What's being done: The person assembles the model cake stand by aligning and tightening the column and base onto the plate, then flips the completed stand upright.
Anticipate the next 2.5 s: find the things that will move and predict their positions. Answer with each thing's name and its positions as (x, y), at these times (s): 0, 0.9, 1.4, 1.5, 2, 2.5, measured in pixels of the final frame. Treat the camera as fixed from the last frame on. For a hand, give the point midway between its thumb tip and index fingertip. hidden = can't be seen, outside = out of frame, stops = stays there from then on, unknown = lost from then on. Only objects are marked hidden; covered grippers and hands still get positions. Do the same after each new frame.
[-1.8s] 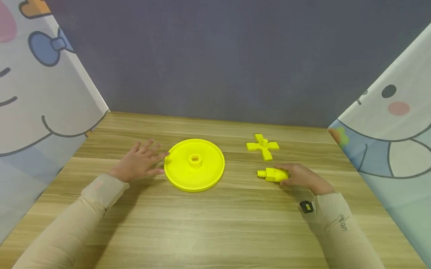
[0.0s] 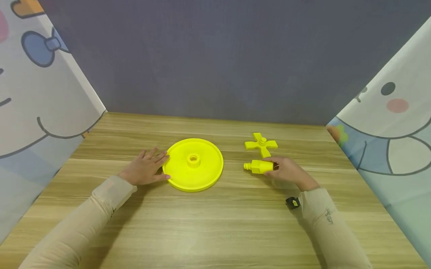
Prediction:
yellow threaded column: (259, 167) (235, 160) (222, 153) (220, 153) (210, 152) (204, 152)
right hand: (265, 169) (239, 161) (225, 155) (223, 154) (213, 152) (207, 151)

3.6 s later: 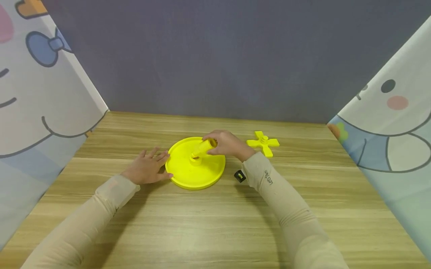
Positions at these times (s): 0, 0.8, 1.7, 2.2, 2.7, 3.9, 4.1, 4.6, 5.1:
yellow threaded column: (203, 148) (203, 147) (202, 147) (200, 148) (198, 147) (195, 151) stops
right hand: (203, 148) (202, 147) (199, 143) (196, 144) (193, 143) (191, 147) (191, 142) (190, 146) (189, 146)

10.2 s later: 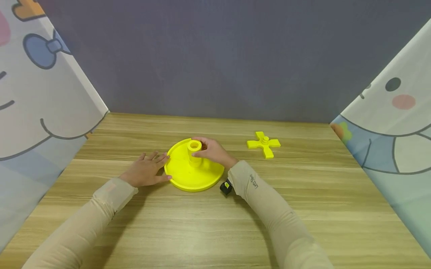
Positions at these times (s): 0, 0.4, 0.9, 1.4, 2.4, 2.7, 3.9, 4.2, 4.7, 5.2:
yellow cross-shaped base: (263, 143) (263, 143) (263, 143) (263, 143) (263, 144) (262, 144) (246, 155) (245, 153) (243, 156) (242, 146)
right hand: (189, 147) (189, 148) (188, 148) (221, 140) (271, 151) (269, 153) (253, 157) (253, 155) (254, 157) (252, 149)

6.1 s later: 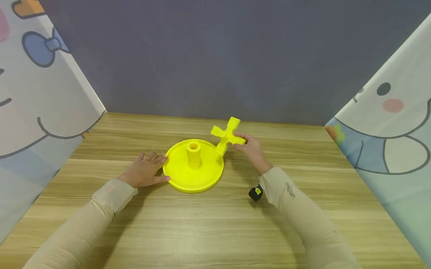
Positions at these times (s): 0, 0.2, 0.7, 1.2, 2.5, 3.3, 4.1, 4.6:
yellow cross-shaped base: (227, 136) (221, 135) (207, 134) (199, 137) (193, 137) (192, 139) stops
right hand: (233, 140) (226, 139) (213, 137) (207, 141) (201, 144) (200, 148) (195, 152) (196, 151)

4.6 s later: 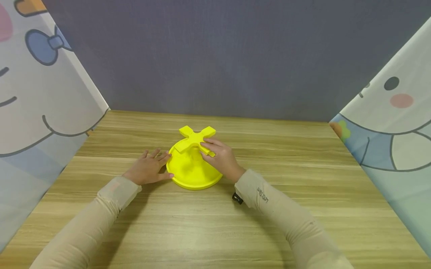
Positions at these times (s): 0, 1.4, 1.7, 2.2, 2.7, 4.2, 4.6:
right hand: (199, 149) (209, 138) (207, 144) (203, 150) (208, 132) (210, 135) (211, 143)

